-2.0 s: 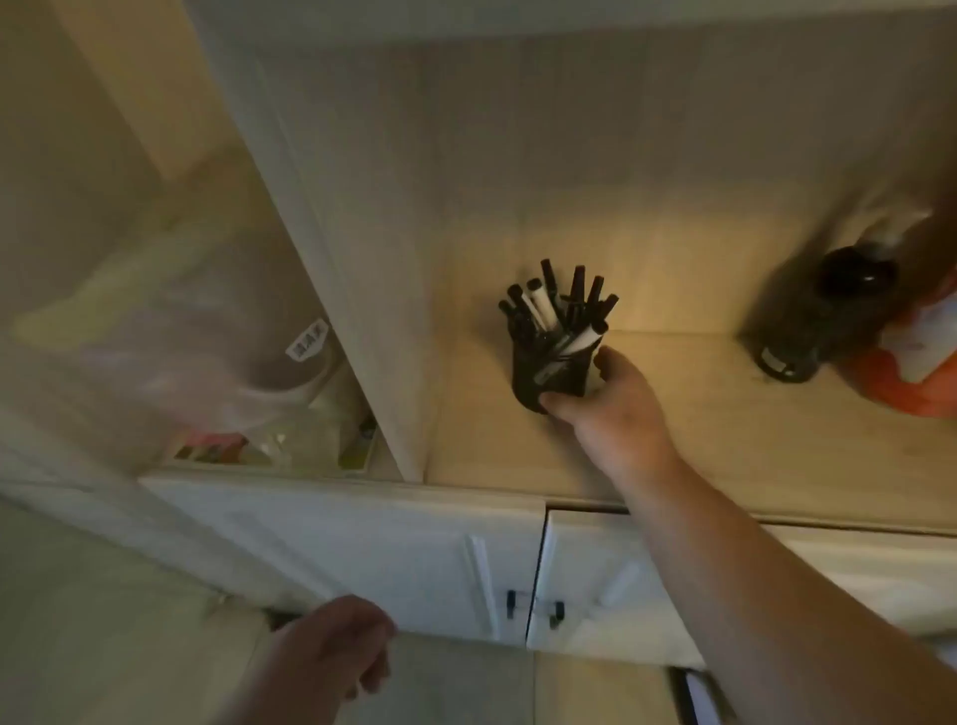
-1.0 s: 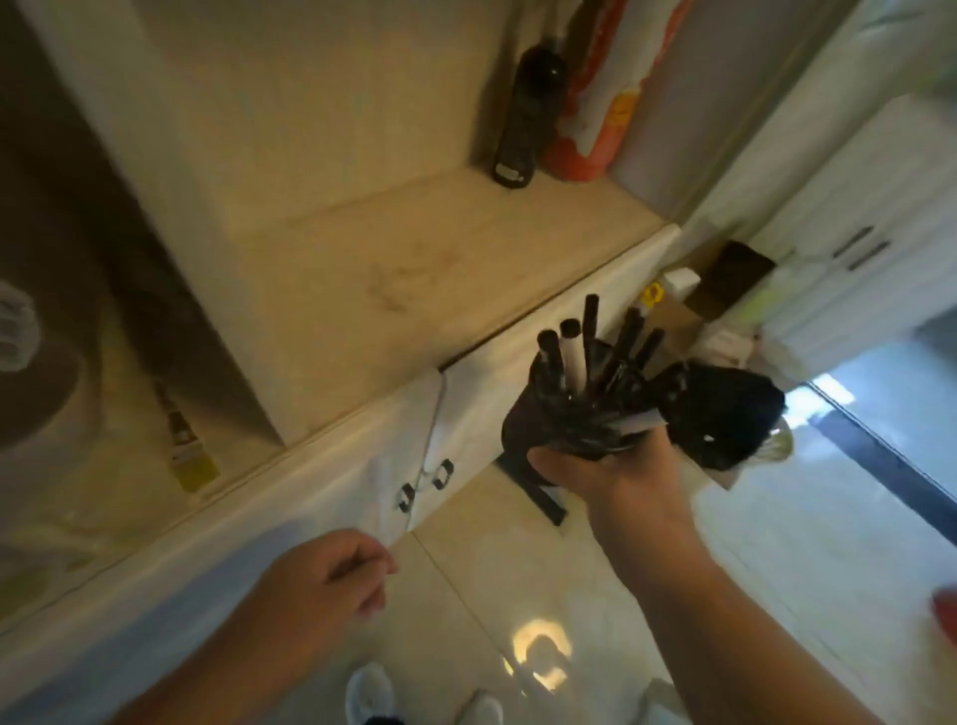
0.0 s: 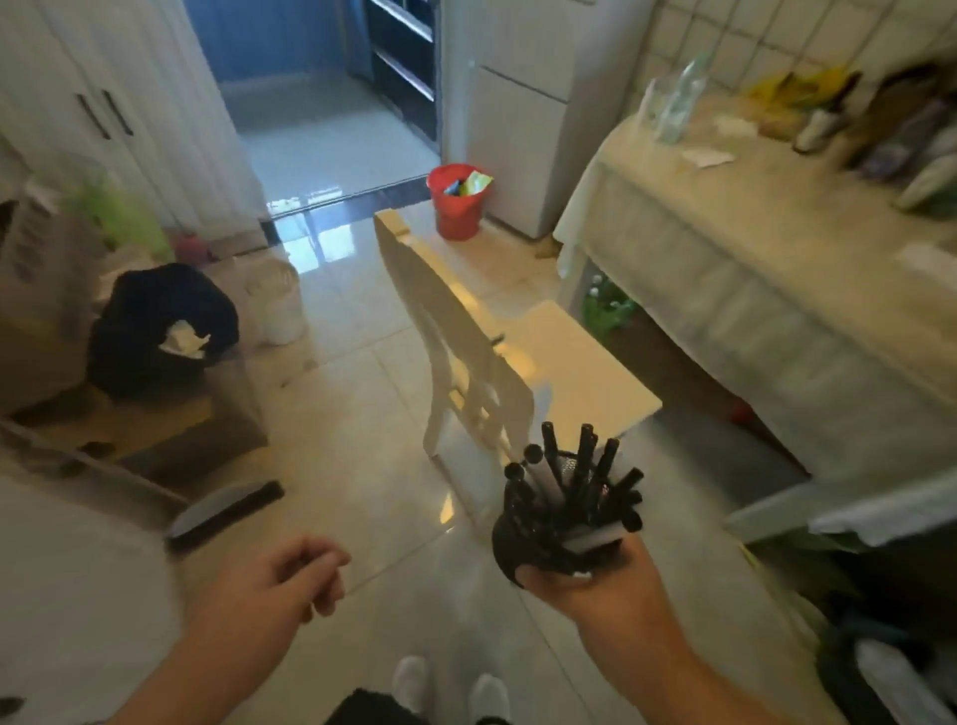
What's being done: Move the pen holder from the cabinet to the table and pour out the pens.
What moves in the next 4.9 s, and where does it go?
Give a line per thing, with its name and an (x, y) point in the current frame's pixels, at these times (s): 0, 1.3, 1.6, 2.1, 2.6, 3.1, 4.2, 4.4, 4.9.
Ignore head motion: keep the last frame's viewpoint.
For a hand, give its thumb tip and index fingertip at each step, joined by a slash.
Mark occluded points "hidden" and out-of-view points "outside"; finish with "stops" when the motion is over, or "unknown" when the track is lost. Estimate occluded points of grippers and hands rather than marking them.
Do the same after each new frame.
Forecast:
black mesh pen holder: (550, 531) outside outside outside outside outside (851, 202) (848, 199) (842, 199)
bunch of marker pens: (571, 478) outside outside outside outside outside (842, 187) (835, 187) (825, 188)
left hand: (333, 565)/(350, 575) (793, 498)/(815, 510) (823, 431)/(836, 438) (834, 319)/(852, 323) (857, 267)/(880, 264) (850, 238)/(865, 239) (768, 172)/(773, 173) stops
right hand: (521, 581)/(544, 532) outside outside outside outside outside (836, 209)/(864, 197) (835, 205)/(859, 193) (838, 206)/(849, 188)

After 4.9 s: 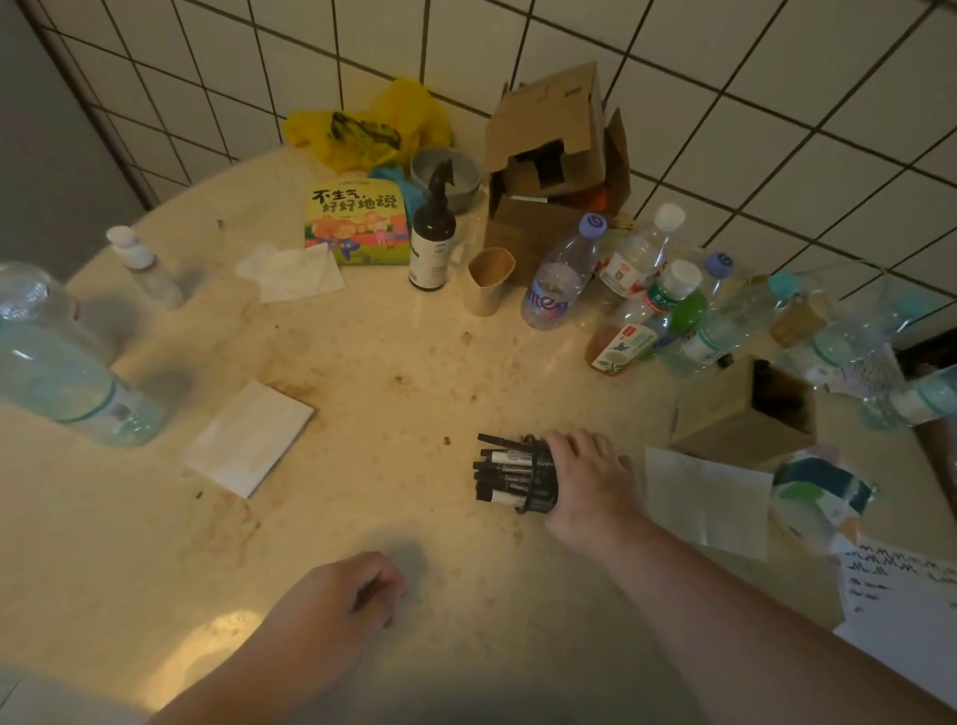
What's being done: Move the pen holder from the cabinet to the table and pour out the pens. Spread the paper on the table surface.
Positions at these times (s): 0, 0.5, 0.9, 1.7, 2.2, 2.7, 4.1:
black mesh pen holder: (544, 474) (557, 483) (575, 491) (623, 505) (645, 506) (658, 506) (703, 527)
white marker with black cap: hidden (513, 504) (512, 516) (543, 682) stops
left hand: (396, 583)/(402, 606) (406, 588)/(416, 612) (411, 588)/(421, 612) (415, 578)/(423, 603) (416, 578)/(430, 602) (437, 584)/(451, 596) outside
right hand: (546, 502)/(544, 435) (557, 517)/(555, 439) (581, 521)/(572, 446) (633, 529)/(625, 455) (616, 526)/(656, 477) (631, 539)/(673, 495) outside

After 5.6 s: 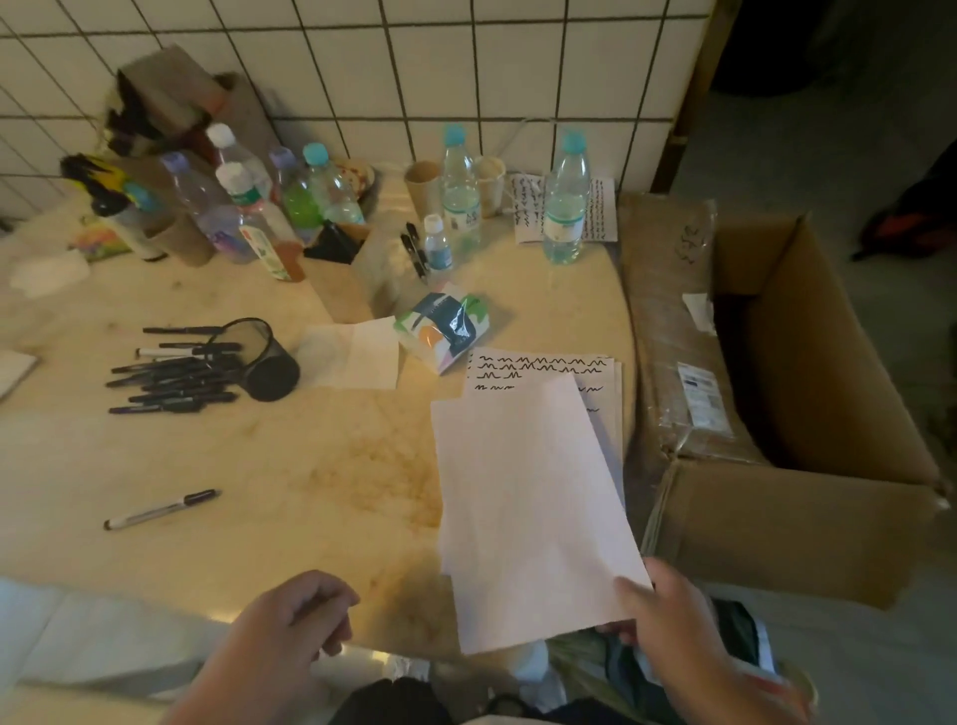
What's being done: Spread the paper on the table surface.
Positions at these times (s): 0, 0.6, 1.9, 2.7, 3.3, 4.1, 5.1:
blank white sheet of paper: (535, 516) (360, 468) (203, 423) (95, 383) (18, 512) (62, 508) (112, 489)
left hand: (341, 608)/(355, 620) (176, 547)/(180, 553) (28, 465)/(30, 470) (47, 351)/(63, 362) outside (17, 465)/(16, 460) (80, 415)/(89, 419)
right hand: (620, 573)/(615, 580) (397, 553)/(395, 542) (197, 509)/(195, 490) (64, 420)/(78, 407) (15, 537)/(50, 487) (92, 513)/(109, 489) (182, 504)/(153, 488)

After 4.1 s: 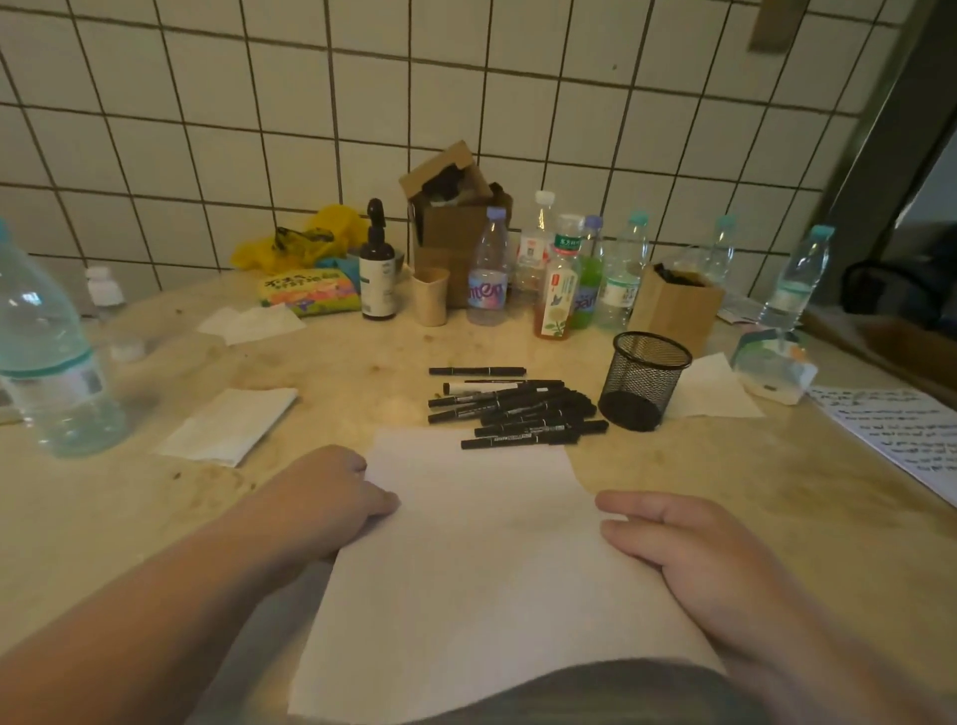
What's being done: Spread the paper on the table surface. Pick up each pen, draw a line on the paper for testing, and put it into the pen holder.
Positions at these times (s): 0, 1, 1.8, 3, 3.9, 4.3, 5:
blank white sheet of paper: (486, 568) (509, 556) (513, 519) stops
white marker with black cap: hidden (666, 533) (538, 392) (585, 406) (474, 399) (465, 401) (476, 401)
left hand: (396, 501)/(371, 501) (435, 442)/(437, 451) (451, 441)/(427, 414) (452, 452)/(437, 477) (394, 387)/(393, 413) (405, 389)/(409, 405) (406, 390)/(409, 405)
right hand: (609, 542)/(594, 512) (658, 546)/(628, 517) (524, 382)/(534, 393) (547, 401)/(562, 423) (451, 390)/(440, 403) (442, 396)/(437, 398) (458, 399)/(451, 403)

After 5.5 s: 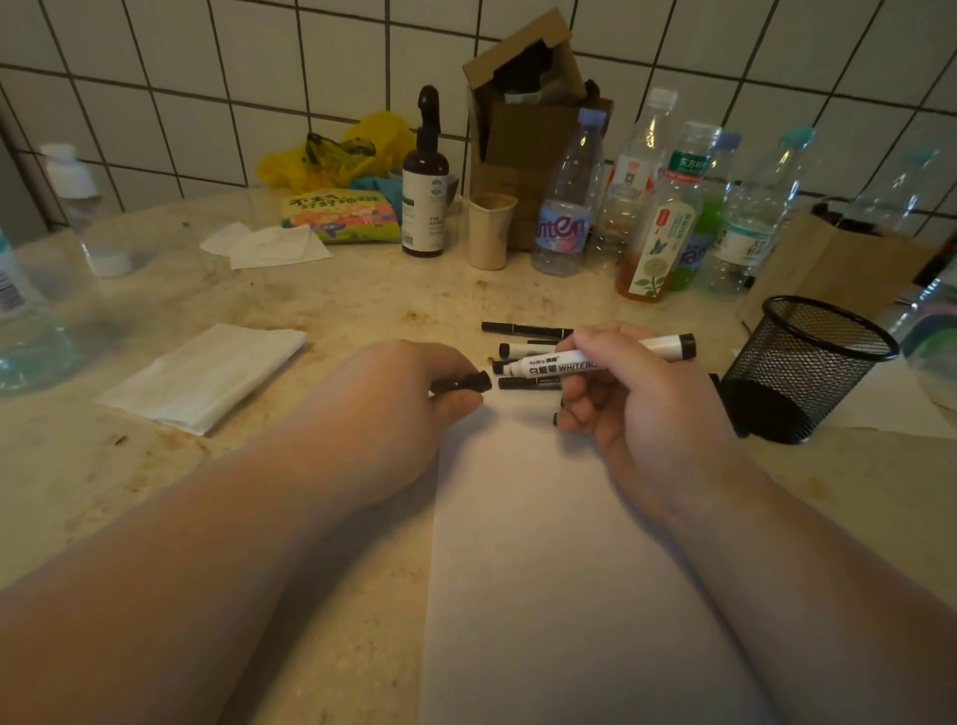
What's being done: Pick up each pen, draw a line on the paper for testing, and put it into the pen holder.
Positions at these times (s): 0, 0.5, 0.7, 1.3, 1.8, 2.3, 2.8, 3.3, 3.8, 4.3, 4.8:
white marker with black cap: (595, 357) (577, 363) (582, 364) (931, 176) (838, 352) stops
slim black marker pen: hidden hidden hidden (648, 429) (648, 429) (633, 429) (632, 429) (637, 398) (627, 365) (609, 407) (603, 380)
left hand: (477, 382)/(487, 372) (498, 378)/(500, 399) (506, 384)/(509, 421) (515, 409)/(500, 408) (494, 405)/(483, 410) (454, 390)/(448, 370) (460, 397)/(442, 374) (462, 423)/(458, 415) (479, 417)/(474, 382) (555, 422)/(548, 451) (488, 375)/(475, 404)
right hand: (571, 330)/(556, 349) (559, 344)/(545, 367) (557, 345)/(541, 370) (892, 144)/(841, 205) (877, 263)/(889, 260) (641, 432)/(644, 418) (639, 426)/(647, 420) (646, 404)/(652, 418) (591, 344)/(602, 369) (588, 376)/(579, 411) (585, 364)/(560, 374)

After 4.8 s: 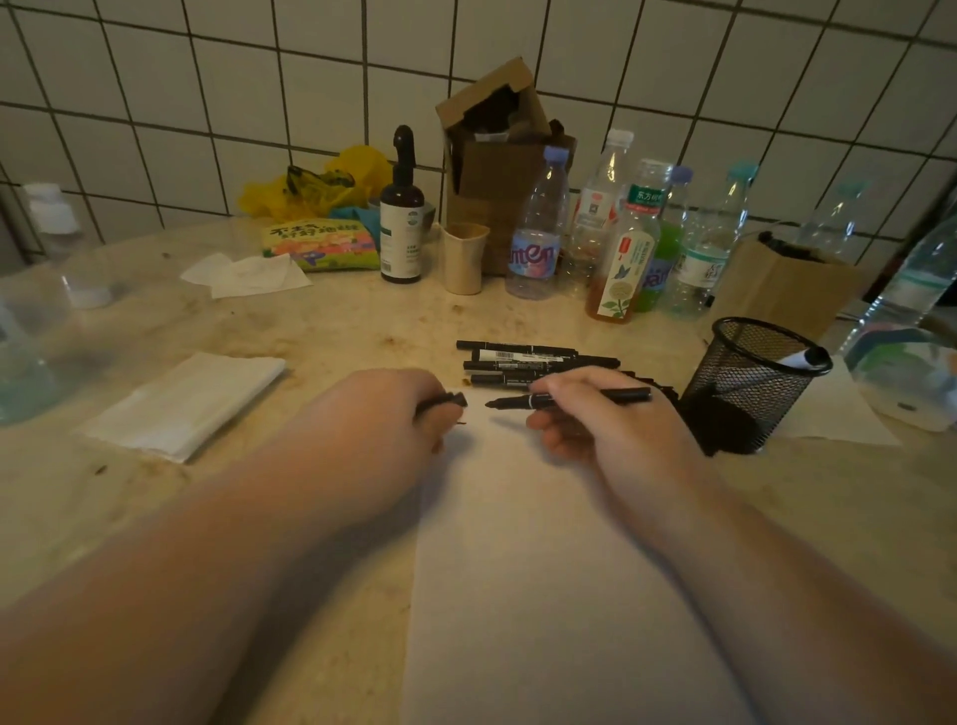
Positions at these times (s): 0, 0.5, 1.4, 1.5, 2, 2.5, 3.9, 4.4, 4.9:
slim black marker pen: (568, 399) (551, 411) (594, 393) (592, 393) (550, 413) (577, 395) (780, 372) stops
slim black marker pen: hidden hidden hidden hidden hidden hidden (613, 436) (574, 415) (587, 446)
left hand: (459, 397)/(448, 425) (445, 394)/(450, 411) (461, 409)/(470, 394) (464, 408)/(472, 395) (493, 429)/(502, 434) (514, 429)/(517, 449) (495, 450)/(496, 460) (526, 455)/(524, 452) (531, 477)/(517, 512)
right hand: (550, 384)/(527, 394) (531, 395)/(515, 409) (587, 363)/(558, 381) (585, 366)/(557, 380) (551, 404)/(533, 405) (579, 365)/(550, 387) (618, 428)/(612, 418) (553, 397)/(545, 397) (564, 425)/(557, 456)

